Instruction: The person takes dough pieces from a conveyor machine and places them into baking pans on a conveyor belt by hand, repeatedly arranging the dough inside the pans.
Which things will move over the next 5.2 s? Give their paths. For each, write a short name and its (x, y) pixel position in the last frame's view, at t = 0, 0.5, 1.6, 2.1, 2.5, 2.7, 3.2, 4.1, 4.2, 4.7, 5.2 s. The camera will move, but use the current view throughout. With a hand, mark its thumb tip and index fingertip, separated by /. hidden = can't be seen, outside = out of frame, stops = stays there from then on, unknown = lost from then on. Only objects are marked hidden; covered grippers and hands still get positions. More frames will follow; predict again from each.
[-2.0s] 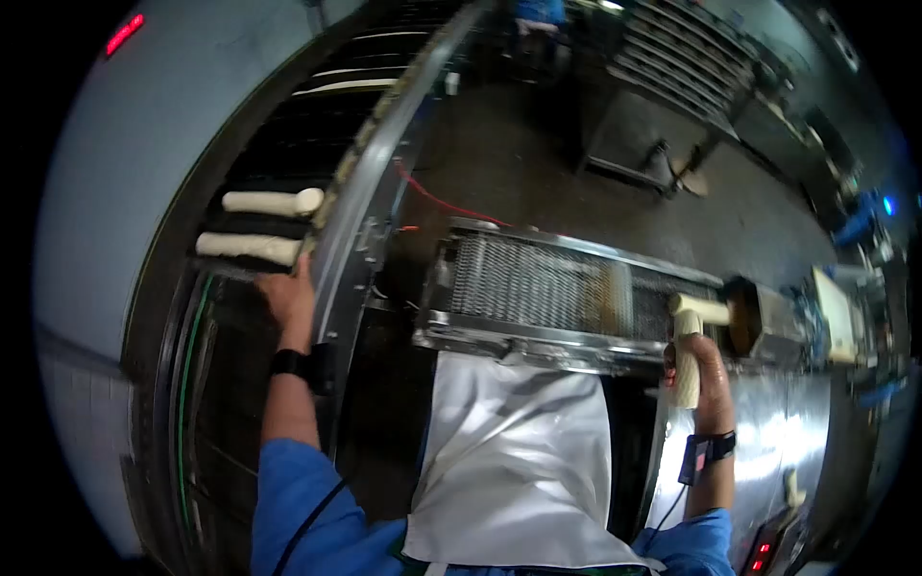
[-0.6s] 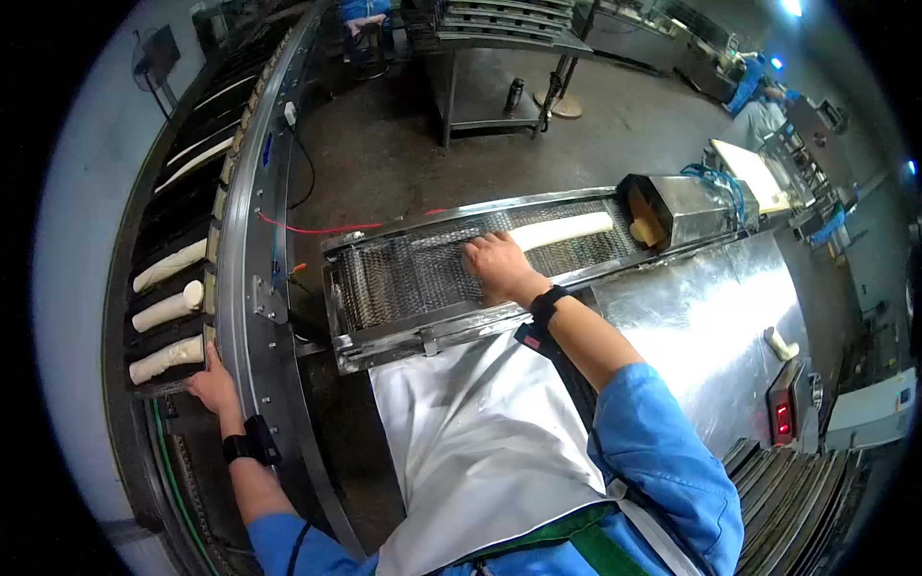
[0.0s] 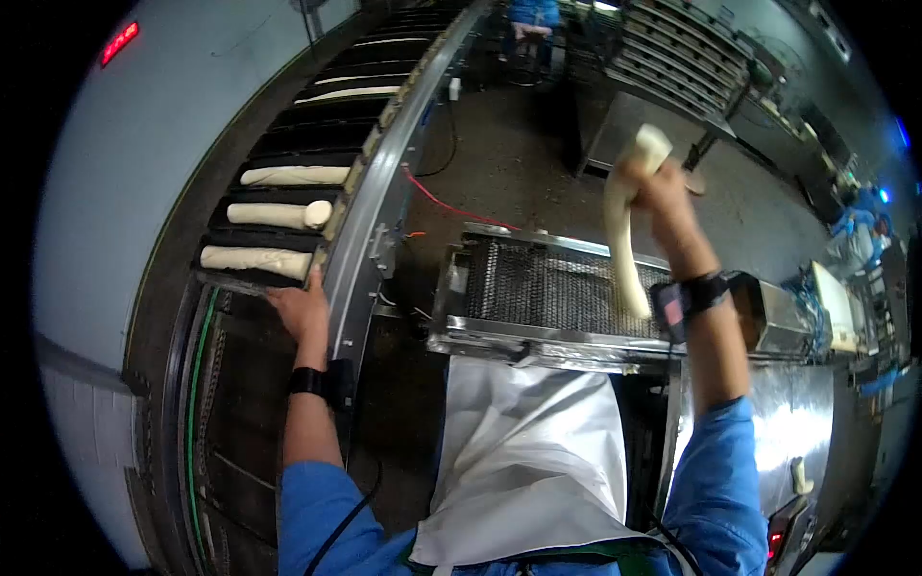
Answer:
dough log with curled end: (277, 215) (277, 215) (277, 215) (222, 306) (195, 364) (184, 375) (169, 378) (151, 362) stops
dough log: (621, 223) (321, 169) (321, 169) (321, 169) (321, 169) (321, 169) (321, 169) (194, 266) (194, 278) (183, 278) (183, 278)
dough log: hidden (729, 315) (694, 314) (836, 403) (810, 451) stops
dough log: hidden hidden hidden (743, 310) (720, 315) (712, 321) (708, 313) (221, 242) (221, 242) (210, 244) (210, 217)
black multi-slot baking pan: (291, 184) (290, 179) (180, 315) stops
left hand: (316, 266)/(266, 290) (312, 268)/(261, 290) (258, 302)/(222, 273) (242, 305)/(239, 278) (220, 370)/(220, 358) (203, 379)/(176, 372) (177, 380)/(159, 374) (196, 306)/(179, 282) (205, 304)/(189, 283) (233, 284)/(218, 248) (261, 198)/(250, 187)
right hand: (619, 167)/(622, 163) (598, 210)/(597, 154) (672, 321)/(674, 308) (859, 384)/(864, 375) (721, 317)/(726, 299) (698, 323)/(698, 310) (700, 295)/(702, 281) (560, 183)/(526, 162) (584, 190)/(556, 172) (627, 213)/(617, 202) (694, 286)/(708, 276)

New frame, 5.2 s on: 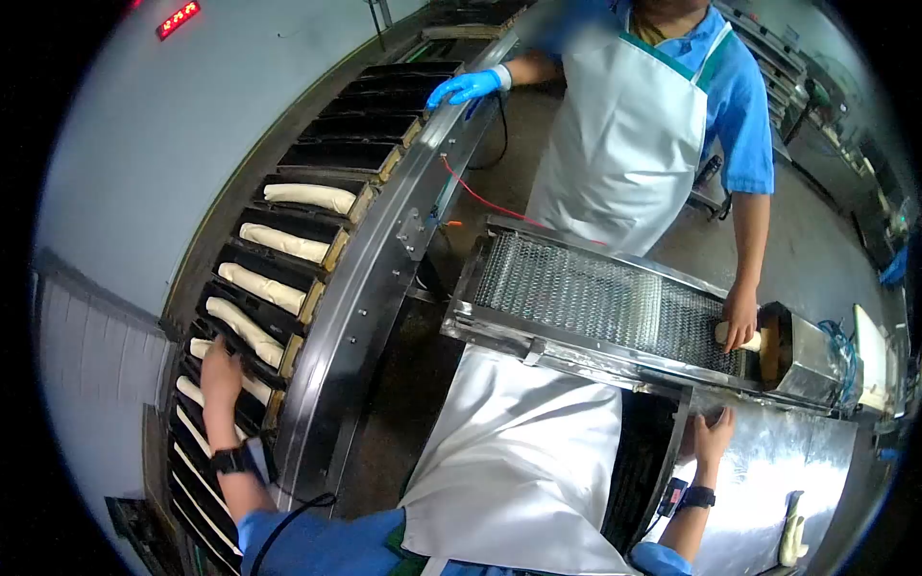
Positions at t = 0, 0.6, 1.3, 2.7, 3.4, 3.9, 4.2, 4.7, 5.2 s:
dough log: hidden hidden hidden (711, 372) (598, 270) (262, 315) stops
black multi-slot baking pan: (366, 109) (369, 109) (300, 170) (305, 172) (290, 180) (292, 181) (301, 180) (307, 192) (294, 241)
left hand: (238, 361)/(224, 341) (382, 206)/(346, 196) (299, 262)/(276, 272) (311, 259)/(267, 274) (305, 265)/(260, 276) (302, 266)/(261, 277) (309, 267)/(267, 278) (317, 287)/(273, 301) (328, 351)/(272, 365)
right hand: (702, 414)/(722, 399) (703, 408)/(734, 402) (672, 418)/(711, 420) (695, 381)/(699, 370) (629, 249)/(622, 202) (585, 379)/(598, 342) (676, 443)/(706, 438) unknown

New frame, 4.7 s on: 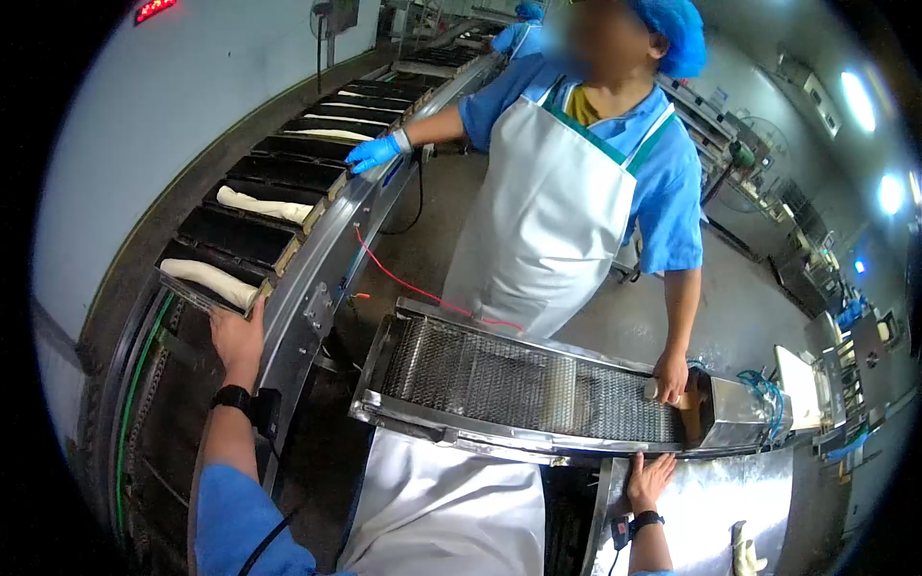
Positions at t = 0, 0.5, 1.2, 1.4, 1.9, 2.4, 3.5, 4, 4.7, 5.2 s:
dough log: hidden hidden hidden hidden (696, 420) (688, 422) (253, 265) (208, 300) (189, 347) (173, 352)
black multi-slot baking pan: (265, 207) (240, 297) (259, 276) (270, 273) (261, 278) (237, 285) (177, 307) (219, 294) (185, 401) (185, 401)
left hand: (260, 298)/(213, 307) (264, 359)/(204, 367) (267, 357)/(211, 365) (267, 358)/(211, 370) (264, 360)/(209, 369) (260, 359)/(207, 367) (253, 361)/(197, 369) (227, 361)/(203, 367) (226, 354)/(189, 333) (232, 316)/(191, 328)

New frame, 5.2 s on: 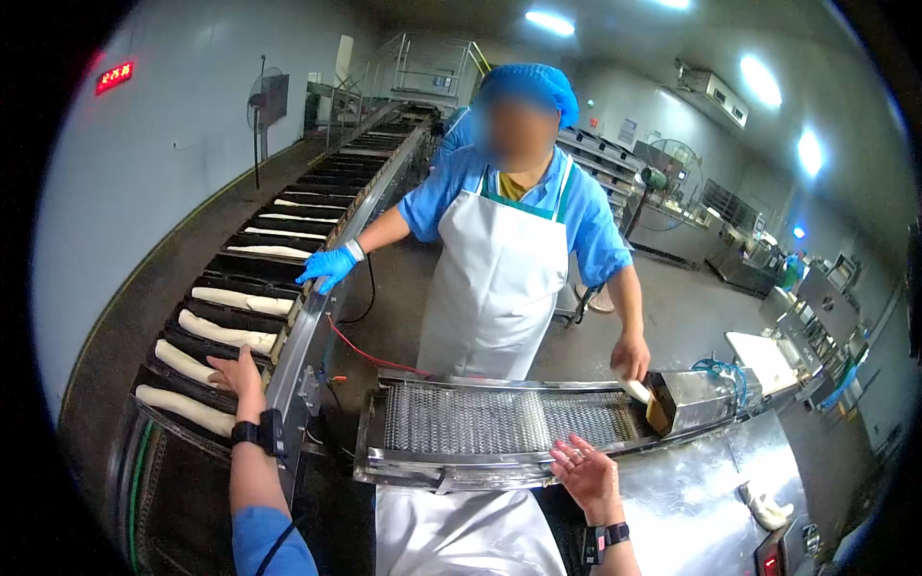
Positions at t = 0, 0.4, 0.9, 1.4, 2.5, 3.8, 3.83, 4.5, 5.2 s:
dough log: (194, 367) (214, 386) (191, 416) (178, 463) outside hidden hidden hidden hidden
left hand: (243, 344)/(206, 357) (250, 368)/(219, 389) (226, 400)/(195, 413) (211, 446)/(187, 444) (389, 416)/(402, 393) (318, 431)/(310, 406) (317, 430)/(310, 406) (314, 429)/(307, 405) (306, 427)/(299, 404)
right hand: (589, 449)/(574, 438) (603, 444)/(582, 430) (591, 460)/(573, 450) (610, 474)/(594, 463) (614, 425)/(581, 407) (593, 459)/(633, 438) stops

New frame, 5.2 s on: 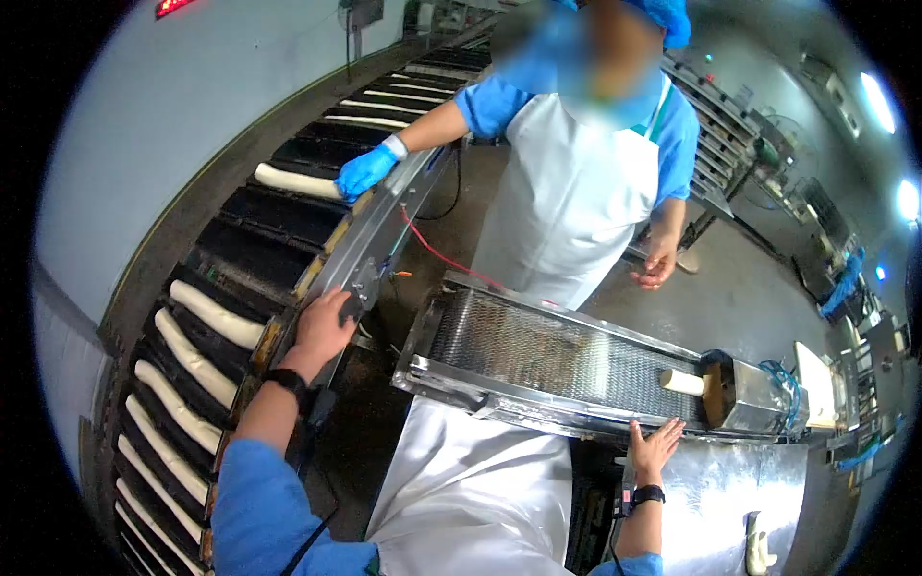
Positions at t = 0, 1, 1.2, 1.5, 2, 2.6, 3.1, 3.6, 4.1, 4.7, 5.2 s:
dough log: (683, 382) (653, 376) (655, 379) (637, 383) (459, 220) (244, 259) stops
dough log: hidden hidden hidden hidden hidden hidden hidden hidden hidden (692, 391) (674, 397)
black multi-slot baking pan: (303, 186) (272, 211) (271, 210) (268, 213) (253, 218) (265, 218) (274, 214) (277, 215) (280, 216) (274, 215) (259, 217)
left hand: (345, 318)/(344, 293) (274, 320)/(215, 310) (273, 317)/(215, 316) (270, 320)/(217, 326) (267, 322)/(212, 324) (270, 326)/(217, 327) (272, 322)/(219, 320) unknown
right hand: (633, 424)/(678, 419) (607, 369)/(613, 357) (601, 386)/(612, 365) (593, 389)/(606, 378) (514, 153)/(496, 140) (571, 420)/(560, 389) (655, 446)/(684, 444) (667, 429)/(695, 421) (679, 410)/(693, 386) (673, 403)/(679, 378) (664, 406)/(675, 388)

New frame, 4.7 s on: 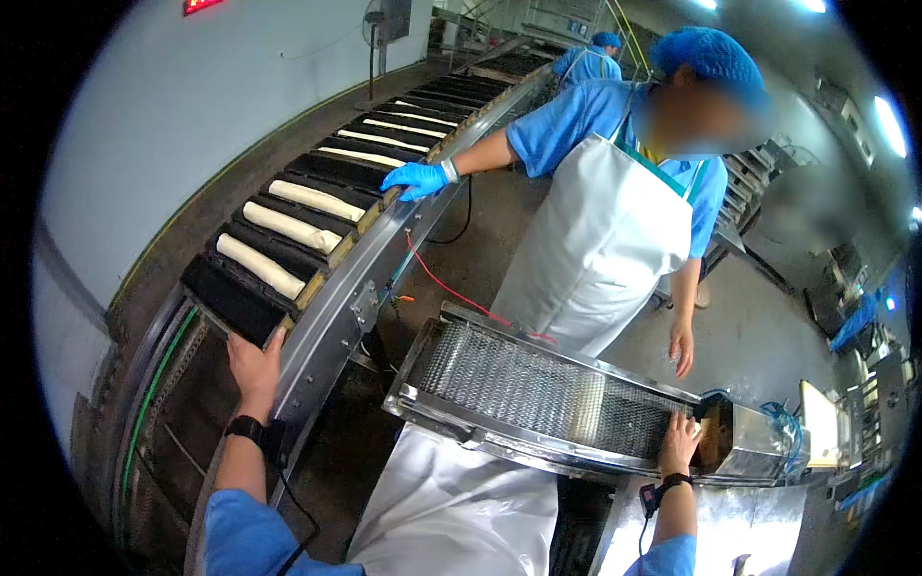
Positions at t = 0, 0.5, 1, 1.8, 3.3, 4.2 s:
dough log: (691, 428) (673, 433) (368, 274) (213, 332) stops
dough log: (291, 228) (291, 228) (291, 228) (291, 228) (224, 342) (174, 445)
black multi-slot baking pan: (290, 230) (273, 231) (260, 234) (264, 262) (221, 360) (221, 360)
left hand: (280, 331)/(231, 328) (278, 333)/(225, 332) (274, 332)/(223, 329) (259, 359)/(218, 334) (293, 376)/(277, 378) (189, 355)/(206, 338)
right hand: (672, 439)/(679, 415) (662, 442)/(674, 424) (439, 376)/(458, 231) (732, 547)/(741, 517) (688, 553)/(690, 533) (722, 536)/(722, 515)

